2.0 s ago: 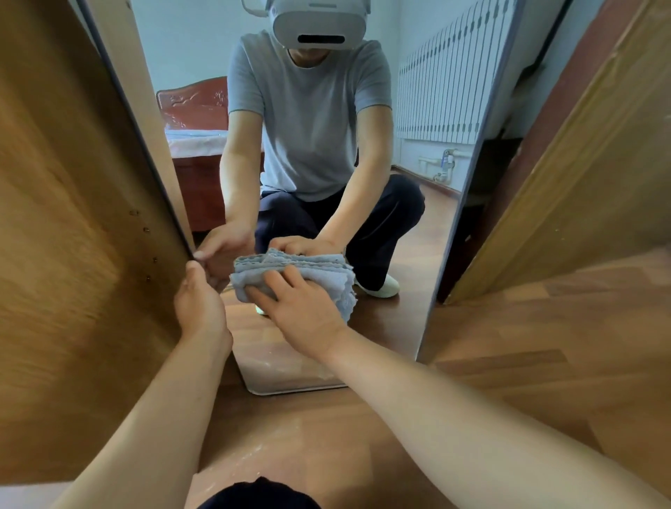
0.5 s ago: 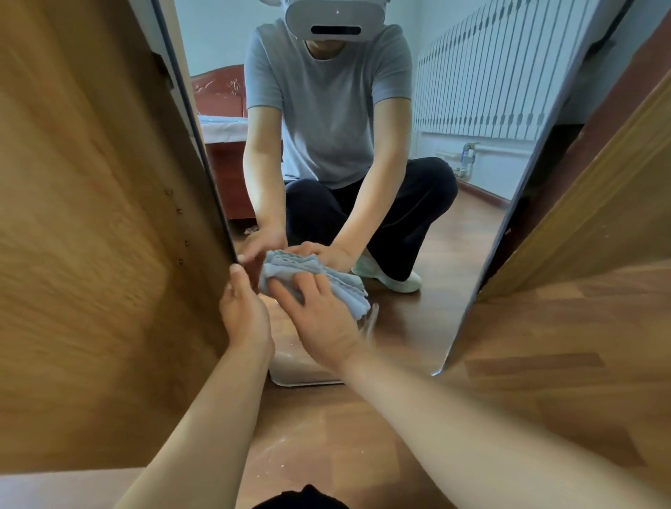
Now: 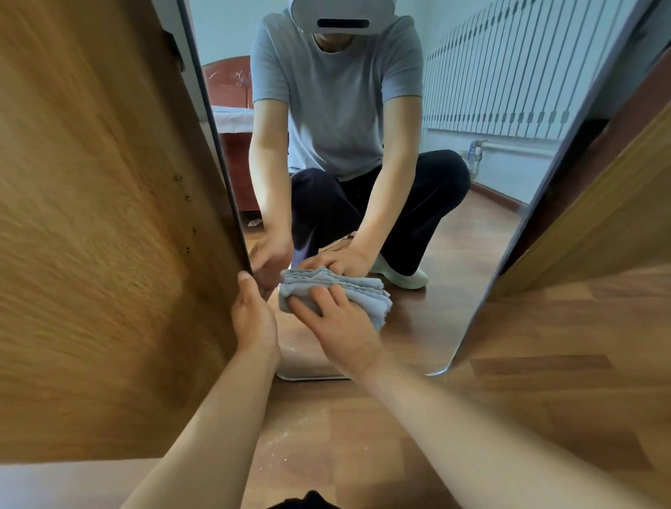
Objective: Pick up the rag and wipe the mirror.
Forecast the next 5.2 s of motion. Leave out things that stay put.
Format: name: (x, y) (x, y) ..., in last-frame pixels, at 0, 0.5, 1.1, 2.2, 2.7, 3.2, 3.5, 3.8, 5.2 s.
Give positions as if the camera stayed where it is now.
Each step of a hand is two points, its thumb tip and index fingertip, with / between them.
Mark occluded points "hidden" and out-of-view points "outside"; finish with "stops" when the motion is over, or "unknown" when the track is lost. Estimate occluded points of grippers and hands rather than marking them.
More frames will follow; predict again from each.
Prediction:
light blue folded rag: (338, 296) (444, 294) (361, 300) (334, 325) (424, 317) (424, 327) (349, 325) (311, 335) (438, 350)
left hand: (247, 270)/(264, 278) (242, 273)/(254, 277) (247, 278)/(251, 280) (257, 295)/(263, 298) (257, 295)/(254, 295) (258, 296)/(254, 298) (256, 298)/(252, 301) (256, 306)/(277, 316) (263, 326)/(259, 330)
right hand: (317, 307)/(294, 290) (435, 313)/(437, 286) (347, 319)/(342, 288) (314, 343)/(293, 326) (411, 335)/(413, 312) (409, 345)/(421, 317) (327, 356)/(324, 318) (280, 358)/(267, 332) (432, 379)/(425, 347)

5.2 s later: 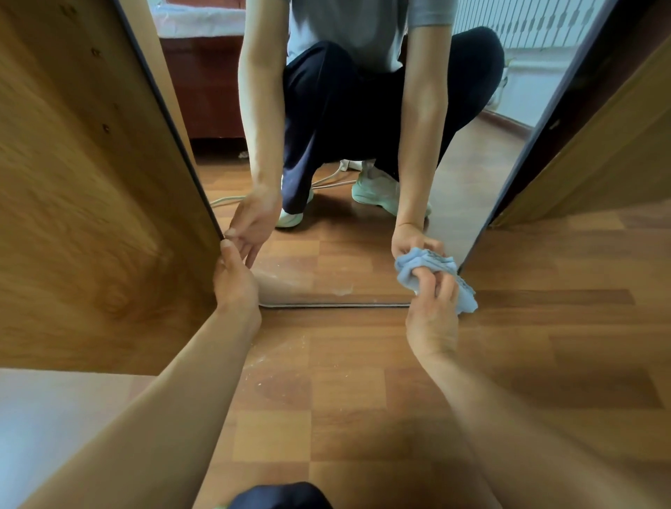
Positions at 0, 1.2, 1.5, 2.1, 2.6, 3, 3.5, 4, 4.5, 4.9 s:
light blue folded rag: (435, 277) (389, 298) (384, 300) (313, 303) (312, 309) (354, 310) (399, 311) (439, 315) (389, 319) (321, 319)
left hand: (225, 240)/(226, 249) (225, 258)/(226, 265) (234, 265)/(232, 270) (239, 279)/(246, 281) (245, 284)/(254, 284) (248, 282)/(244, 286) (245, 284)/(242, 289) (247, 287)/(244, 289) (249, 285)/(245, 289) (246, 288)/(250, 293)
right hand: (426, 308)/(420, 272) (371, 322)/(367, 289) (358, 331)/(358, 289) (281, 330)/(270, 299) (276, 331)/(272, 326) (334, 344)/(319, 321) (380, 336)/(362, 316) (426, 337)/(406, 311) (371, 325)/(352, 306) (299, 326)/(284, 310)

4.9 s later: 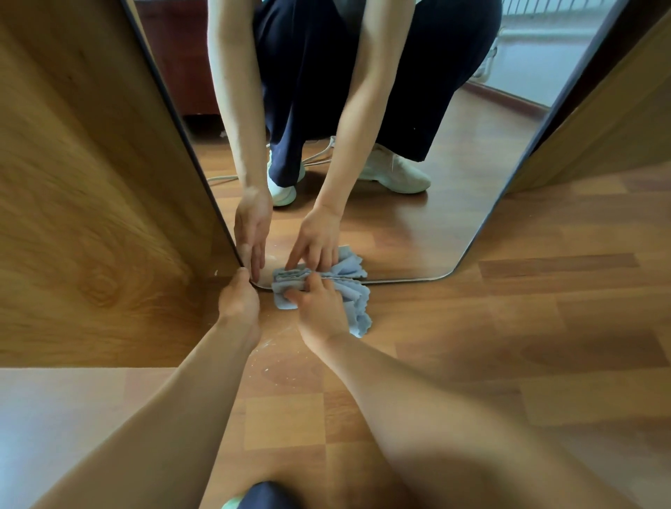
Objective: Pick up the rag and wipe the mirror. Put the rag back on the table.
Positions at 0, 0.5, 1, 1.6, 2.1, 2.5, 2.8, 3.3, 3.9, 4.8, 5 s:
light blue folded rag: (327, 298) (308, 311) (280, 294) (311, 234) hidden hidden hidden hidden hidden hidden hidden
left hand: (246, 269)/(250, 275) (275, 289)/(269, 284) (252, 288)/(254, 265) (264, 222)/(284, 215) outside unknown
right hand: (305, 306)/(287, 290) (291, 307)/(268, 298) (317, 302)/(300, 285) (364, 229)/(372, 223) outside unknown

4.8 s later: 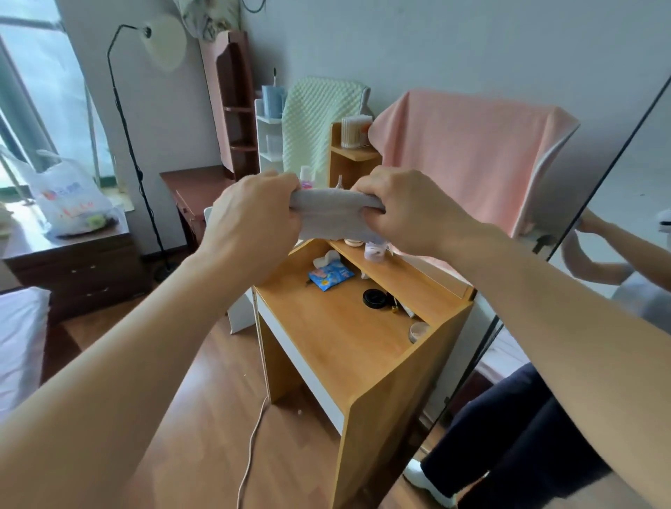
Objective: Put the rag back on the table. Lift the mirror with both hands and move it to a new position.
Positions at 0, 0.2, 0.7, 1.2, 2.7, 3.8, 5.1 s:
light blue folded rag: (330, 213) (319, 226) (325, 248) (347, 292) (393, 347) (393, 347) hidden
black-framed full-length mirror: (582, 367) (582, 367) (582, 367) (582, 367) (582, 367) (582, 367) outside
left hand: (283, 202)/(292, 197) (271, 221)/(278, 218) (283, 252)/(289, 248) (306, 308)/(308, 299) (335, 344)/(342, 344) (591, 210)/(608, 207) (670, 169)/(656, 134)
right hand: (366, 204)/(357, 207) (352, 218)/(341, 220) (346, 241)/(331, 241) (348, 296)/(340, 293) (367, 329)/(360, 332) outside outside

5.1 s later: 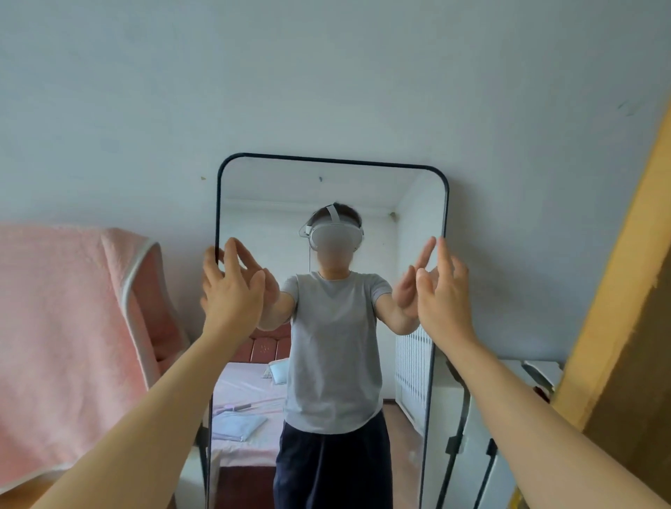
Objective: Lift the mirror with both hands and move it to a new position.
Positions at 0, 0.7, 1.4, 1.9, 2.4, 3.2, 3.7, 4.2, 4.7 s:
black-framed full-length mirror: (327, 352) (329, 351) (339, 347) (383, 362) (502, 420) outside hidden hidden hidden
left hand: (257, 271)/(233, 239) (224, 258)/(222, 221) (147, 273)/(140, 218) outside unknown
right hand: (423, 267)/(439, 237) (448, 265)/(436, 271) (525, 296)/(506, 311) unknown

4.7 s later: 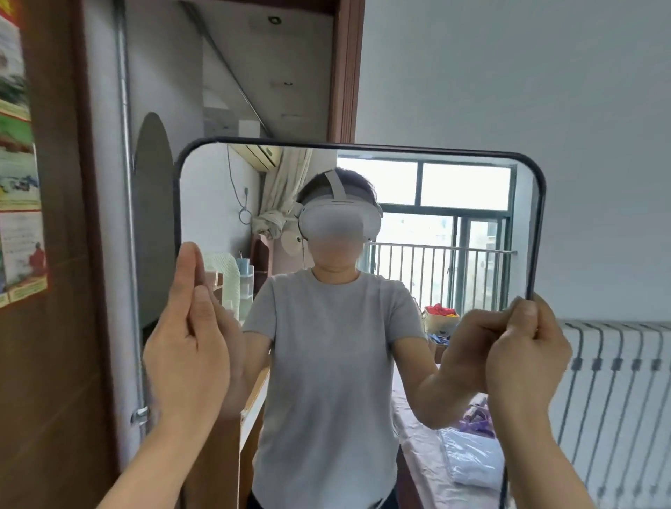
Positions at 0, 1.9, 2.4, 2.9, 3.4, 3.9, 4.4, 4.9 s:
black-framed full-length mirror: (351, 346) (475, 311) (512, 316) (549, 319) (568, 309) (581, 312) (644, 311) outside
left hand: (203, 285)/(194, 248) (400, 266)/(388, 242) (435, 266)/(436, 246) (469, 271)/(468, 252) (500, 263)/(500, 245) (521, 266)/(522, 250) (570, 262)/(569, 245) (621, 258)/(619, 240)
right hand: (530, 307)/(513, 324) (666, 318)/(622, 322) outside outside outside outside outside outside

